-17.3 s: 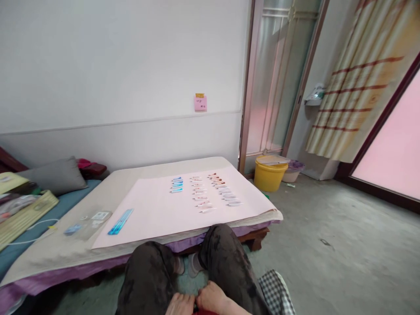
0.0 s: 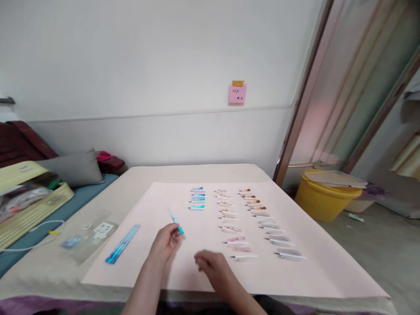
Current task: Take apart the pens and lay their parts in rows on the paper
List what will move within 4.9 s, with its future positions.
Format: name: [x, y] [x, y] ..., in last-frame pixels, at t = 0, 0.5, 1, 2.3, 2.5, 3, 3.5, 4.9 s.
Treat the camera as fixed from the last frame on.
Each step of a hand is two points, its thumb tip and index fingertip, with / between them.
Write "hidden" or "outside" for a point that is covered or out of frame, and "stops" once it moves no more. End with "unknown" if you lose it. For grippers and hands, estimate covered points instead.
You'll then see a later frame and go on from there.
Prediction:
light blue pen: [176, 222] [196, 221] [194, 230] [197, 230] [196, 233] [188, 232] [184, 229] [192, 233]
left hand: [178, 225]/[177, 228] [201, 227]/[202, 228] [193, 222]/[195, 224] [195, 224]/[195, 222] [193, 224]/[193, 224] [185, 224]/[183, 227] [177, 224]/[176, 226] [194, 230]/[192, 231]
right hand: [199, 262]/[195, 267] [203, 229]/[201, 233] [200, 235]/[199, 245] [202, 237]/[206, 247] [201, 239]/[205, 249] [203, 239]/[197, 234] [209, 231]/[205, 230] [210, 230]/[207, 234]

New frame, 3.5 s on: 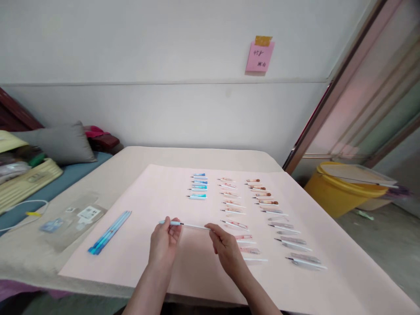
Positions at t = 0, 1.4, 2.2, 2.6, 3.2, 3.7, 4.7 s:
light blue pen: [180, 224] [189, 230] [212, 250] [195, 233] [189, 225] [193, 209] [190, 211]
left hand: [171, 217]/[169, 220] [192, 227]/[189, 227] [216, 245]/[216, 239] [197, 229]/[195, 229] [191, 226]/[190, 226] [144, 213]/[142, 212] [143, 211]/[139, 211]
right hand: [211, 231]/[205, 227] [212, 229]/[208, 233] [207, 237]/[205, 242] [204, 235]/[204, 229] [197, 229]/[199, 224] [199, 210]/[199, 207] [200, 216]/[197, 217]

